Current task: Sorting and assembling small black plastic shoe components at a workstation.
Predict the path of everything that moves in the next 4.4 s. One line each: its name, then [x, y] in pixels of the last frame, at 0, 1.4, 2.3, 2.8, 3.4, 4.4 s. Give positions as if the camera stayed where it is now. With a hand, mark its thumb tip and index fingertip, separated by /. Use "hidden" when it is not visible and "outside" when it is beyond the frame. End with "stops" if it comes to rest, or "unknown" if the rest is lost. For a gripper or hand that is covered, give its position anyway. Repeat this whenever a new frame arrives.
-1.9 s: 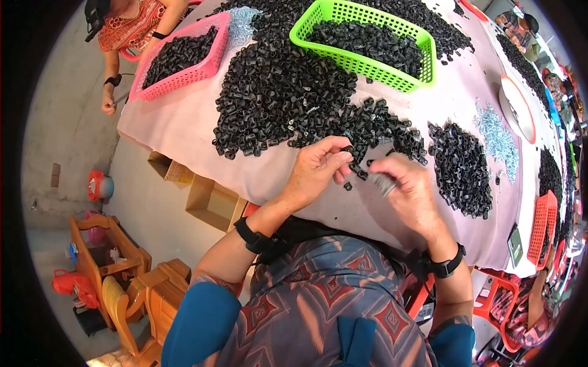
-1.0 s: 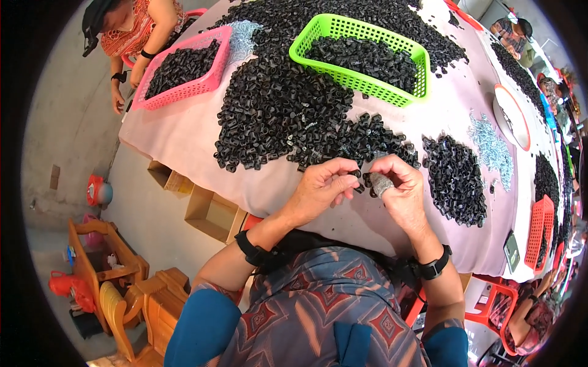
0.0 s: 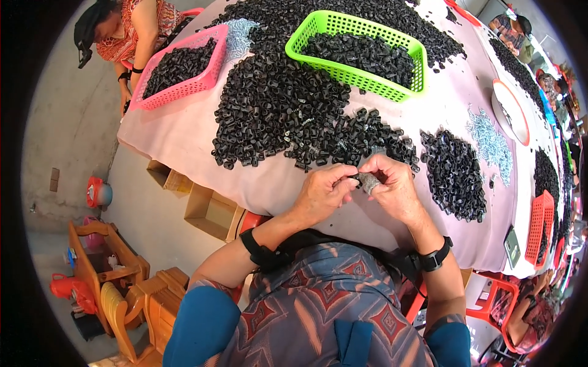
small black plastic buckle: [354, 177] [360, 190] hidden hidden hidden hidden
left hand: [354, 182]/[358, 174] [360, 201]/[365, 189] [343, 169]/[348, 166] [345, 172]/[349, 170] [347, 175]/[350, 171] [355, 183]/[361, 176]
right hand: [368, 177]/[363, 171] [365, 187]/[359, 205] [421, 111]/[418, 136] [401, 139]/[405, 147] [397, 190]/[384, 172] [399, 179]/[392, 165]

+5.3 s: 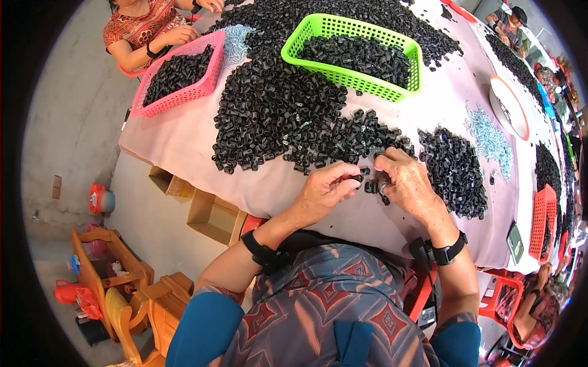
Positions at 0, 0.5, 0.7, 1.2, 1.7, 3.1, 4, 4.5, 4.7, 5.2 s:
small black plastic clip: hidden hidden hidden hidden hidden [377, 212] [361, 172] [361, 174] hidden hidden
right hand: [390, 181]/[385, 169] [380, 182]/[370, 169] [377, 182]/[369, 170] [366, 183]/[365, 173] [363, 194]/[357, 171] [385, 212]/[381, 202] [364, 177]/[362, 169] [367, 183]/[364, 171] [375, 186]/[368, 174] [368, 182]/[364, 173]

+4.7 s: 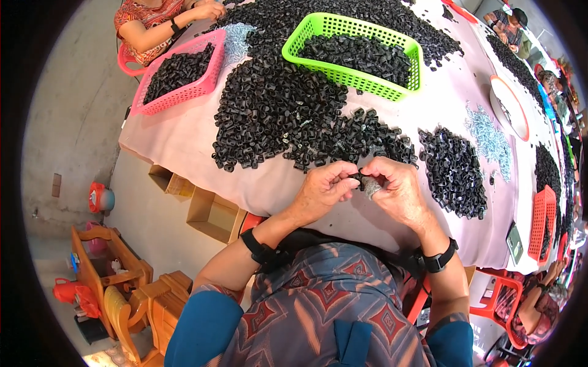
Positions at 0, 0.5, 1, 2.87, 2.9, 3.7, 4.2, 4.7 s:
small black plastic buckle: [356, 176] [354, 175] [354, 174] [355, 173] [355, 174] [365, 197] hidden hidden
left hand: [355, 183]/[357, 174] [354, 182]/[357, 174] [354, 181]/[357, 173] [353, 179]/[358, 172] [353, 180]/[358, 173] [362, 205]/[370, 193] [357, 199]/[367, 172] [355, 204]/[366, 192]
right hand: [375, 185]/[368, 173] [368, 180]/[364, 172] [371, 178]/[365, 170] [370, 179]/[367, 169] [371, 180]/[367, 172] [362, 197]/[357, 216] [371, 188]/[370, 205] [434, 119]/[436, 127]

